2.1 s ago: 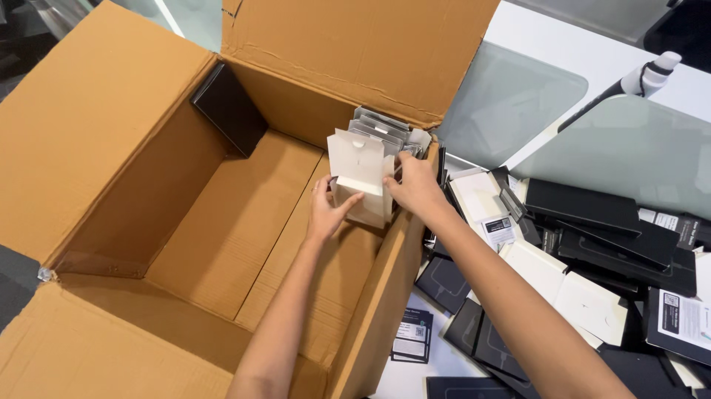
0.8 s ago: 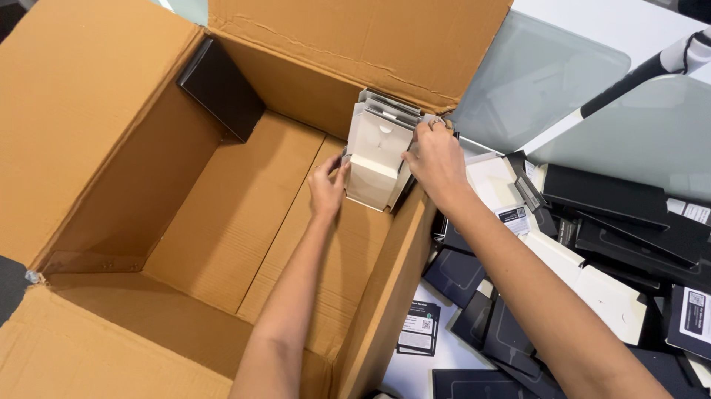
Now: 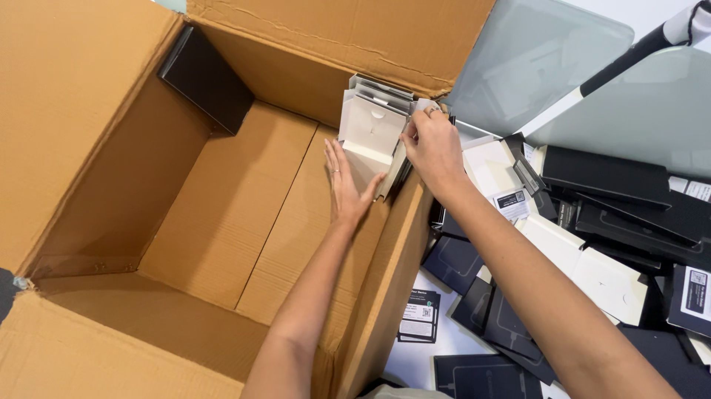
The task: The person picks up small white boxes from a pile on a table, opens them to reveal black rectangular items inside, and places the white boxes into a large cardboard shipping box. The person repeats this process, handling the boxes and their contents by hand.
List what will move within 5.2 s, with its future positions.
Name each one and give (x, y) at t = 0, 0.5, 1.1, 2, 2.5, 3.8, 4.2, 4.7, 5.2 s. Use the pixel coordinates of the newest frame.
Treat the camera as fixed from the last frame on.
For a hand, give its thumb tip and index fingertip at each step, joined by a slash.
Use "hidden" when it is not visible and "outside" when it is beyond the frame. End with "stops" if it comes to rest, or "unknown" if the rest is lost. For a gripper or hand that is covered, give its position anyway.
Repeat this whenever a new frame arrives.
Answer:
unfolded white box with black outside: (372, 144) (374, 140) (379, 165) stops
unfolded white box with black outside: (583, 266) (583, 266) (583, 266) (576, 276) (569, 274) (587, 273) (645, 216) (641, 233) (608, 214)
left hand: (386, 175)/(333, 140) (388, 170)/(331, 139) (513, 195)/(507, 157) (556, 302)/(558, 299) (544, 299)/(546, 298) (570, 306)/(573, 299) (626, 255)/(613, 246) (620, 265)/(610, 260) (624, 324)/(621, 292)
right hand: (403, 138)/(414, 135) (402, 142)/(413, 134) (533, 270)/(547, 254) (592, 321)/(589, 318) (583, 322)/(579, 315) (616, 318)/(608, 309) outside (679, 311)/outside (688, 255)/(677, 228)

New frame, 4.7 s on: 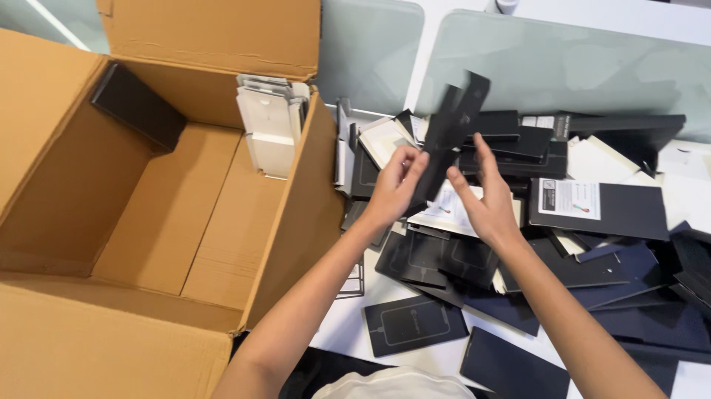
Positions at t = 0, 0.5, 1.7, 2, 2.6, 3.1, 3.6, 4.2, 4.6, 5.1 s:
unfolded white box with black outside: (447, 139) (385, 116) (267, 131) (269, 133) (272, 133) (256, 119) (271, 131) stops
black and white QR code card: (442, 205) (442, 205) (442, 205) (442, 205) (442, 205) (442, 205) (442, 205) (441, 205) (443, 208) (428, 195)
left hand: (424, 157)/(425, 159) (393, 175)/(377, 150) (249, 155)/(248, 154) (249, 154)/(246, 149) (250, 151)/(248, 150) (245, 147)/(229, 135) (345, 139)/(334, 115) (451, 235)/(442, 193) (430, 233)/(436, 193) (421, 198)/(422, 193)
right hand: (450, 172)/(477, 135) (418, 121)/(418, 109) (277, 112)/(281, 104) (283, 113)/(285, 108) (290, 110)/(292, 104) (279, 106)/(284, 99) (408, 195)/(418, 187) (459, 234)/(469, 219) (462, 236)/(469, 222) (464, 225)/(468, 214)

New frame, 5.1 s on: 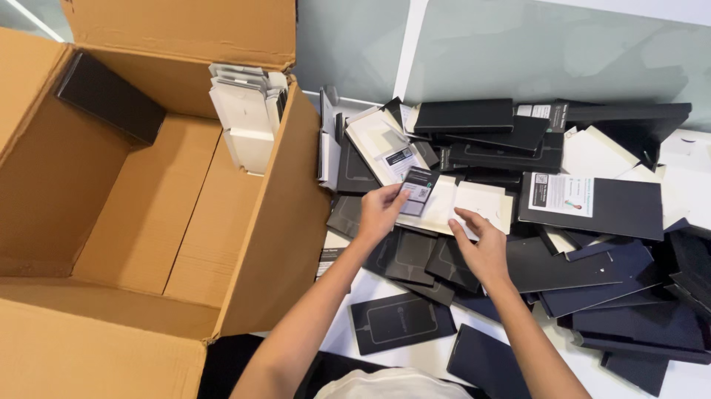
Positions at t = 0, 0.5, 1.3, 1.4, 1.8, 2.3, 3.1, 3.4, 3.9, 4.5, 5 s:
unfolded white box with black outside: (455, 206) (460, 206) (460, 206) (460, 206) (456, 202) (460, 181) (378, 141) (288, 99) (220, 106) (247, 125) (243, 125)
black and white QR code card: (416, 192) (372, 258) (348, 267) (340, 269) stops
left hand: (408, 195)/(409, 189) (356, 249)/(351, 239) (352, 248)/(349, 234) (367, 246)/(366, 230) (416, 232)/(420, 223) (413, 198)/(412, 192) (333, 136)/(340, 128) (236, 107)/(244, 98) (191, 116)/(195, 109) (231, 135)/(229, 131) (268, 158)/(212, 128)
right hand: (452, 225)/(457, 212) (388, 266)/(390, 257) (380, 272)/(377, 261) (399, 257)/(398, 247) (457, 236)/(458, 234) (482, 216)/(472, 206) (423, 176)/(410, 168) (333, 137)/(347, 97) (227, 82)/(239, 62) (262, 109)/(268, 94) (265, 112)/(272, 95)

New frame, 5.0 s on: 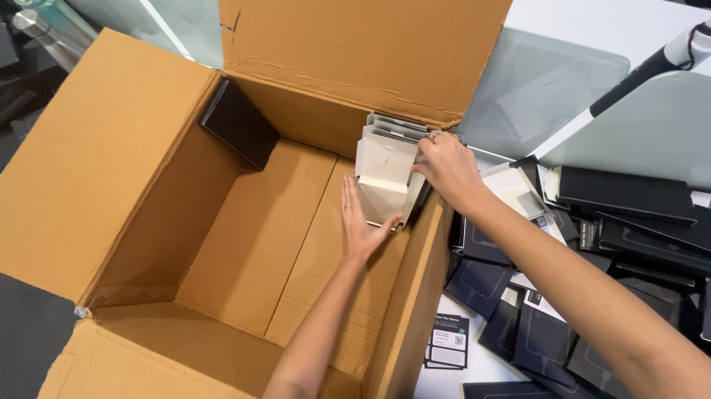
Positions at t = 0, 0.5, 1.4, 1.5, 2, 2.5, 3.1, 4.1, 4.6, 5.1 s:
unfolded white box with black outside: (522, 202) (522, 202) (522, 202) (522, 202) (522, 202) (519, 213) (559, 265) (575, 303) stops
black and white QR code card: (544, 226) (544, 226) (544, 226) (544, 226) (544, 226) (544, 226) (573, 294) (644, 313) (506, 376) outside
left hand: (398, 214)/(347, 176) (404, 207)/(349, 171) (402, 211)/(346, 173) (399, 211)/(343, 173) (520, 232)/(492, 186) (512, 268)/(501, 242) (513, 283)/(499, 269) (508, 288)/(505, 282) (470, 289)/(464, 282) (492, 299)/(488, 286)
right hand: (413, 170)/(425, 154) (413, 169)/(426, 150) (434, 198)/(448, 179) (455, 217)/(464, 199) (531, 281)/(547, 255) (542, 261)/(532, 234) (555, 319)/(547, 313) (585, 300)/(581, 297) (476, 358)/(480, 354) (522, 344)/(532, 321)

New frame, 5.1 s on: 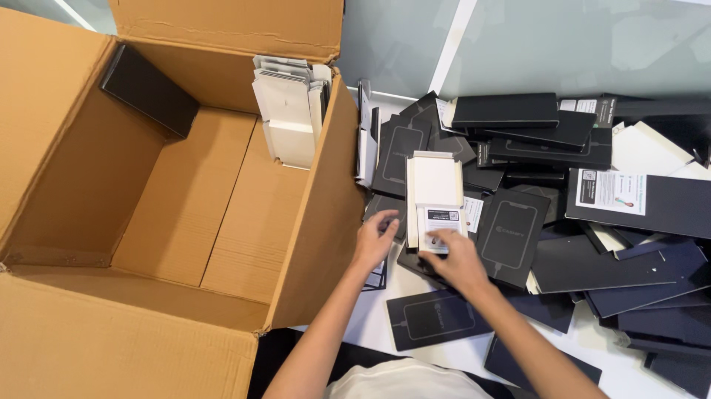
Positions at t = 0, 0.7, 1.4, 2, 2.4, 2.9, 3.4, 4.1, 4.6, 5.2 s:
unfolded white box with black outside: (435, 202) (435, 202) (435, 202) (435, 202) (435, 202) (435, 194) (438, 191) (440, 191) (457, 182) (492, 150)
unfolded white box with black outside: hidden hidden hidden hidden hidden hidden hidden hidden (423, 195) (438, 196)
black and white QR code card: (442, 227) (443, 219) (416, 243) (395, 246) (372, 261) (365, 261) stops
left hand: (396, 222)/(394, 212) (407, 227)/(403, 216) (401, 222)/(396, 208) (376, 250)/(375, 245) (361, 234)/(356, 231) (385, 232)/(381, 225) (408, 224)/(407, 221) (410, 224)/(410, 221) (414, 206)/(407, 200) (441, 173)/(435, 151)
right hand: (419, 254)/(430, 234) (432, 229)/(445, 213) (438, 241)/(435, 234) (409, 253)/(411, 248) (383, 264)/(387, 261) (423, 252)/(434, 246) (413, 234)/(418, 231) (424, 227)/(425, 231) (488, 200)/(480, 200) (535, 182)/(523, 184)

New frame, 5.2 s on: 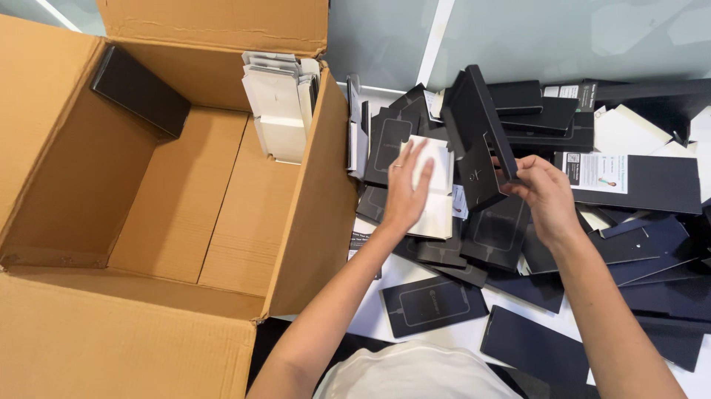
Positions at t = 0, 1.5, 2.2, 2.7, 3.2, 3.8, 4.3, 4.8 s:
unfolded white box with black outside: (478, 139) (257, 90) (269, 113) (277, 114) (280, 117) (282, 117) (278, 112) (264, 109)
left hand: (431, 164)/(424, 143) (242, 108)/(246, 87) (259, 127)/(251, 116) (266, 122)/(253, 111) (267, 128)/(255, 120) (263, 127)/(260, 123) (259, 125)/(258, 126) (262, 109)/(247, 94)
right hand: (522, 170)/(510, 172) (303, 75)/(308, 62) (285, 98)/(287, 88) (298, 101)/(302, 89) (302, 104)/(307, 93) (304, 103)/(309, 95) (300, 97)/(303, 84) (312, 119)/(319, 109)

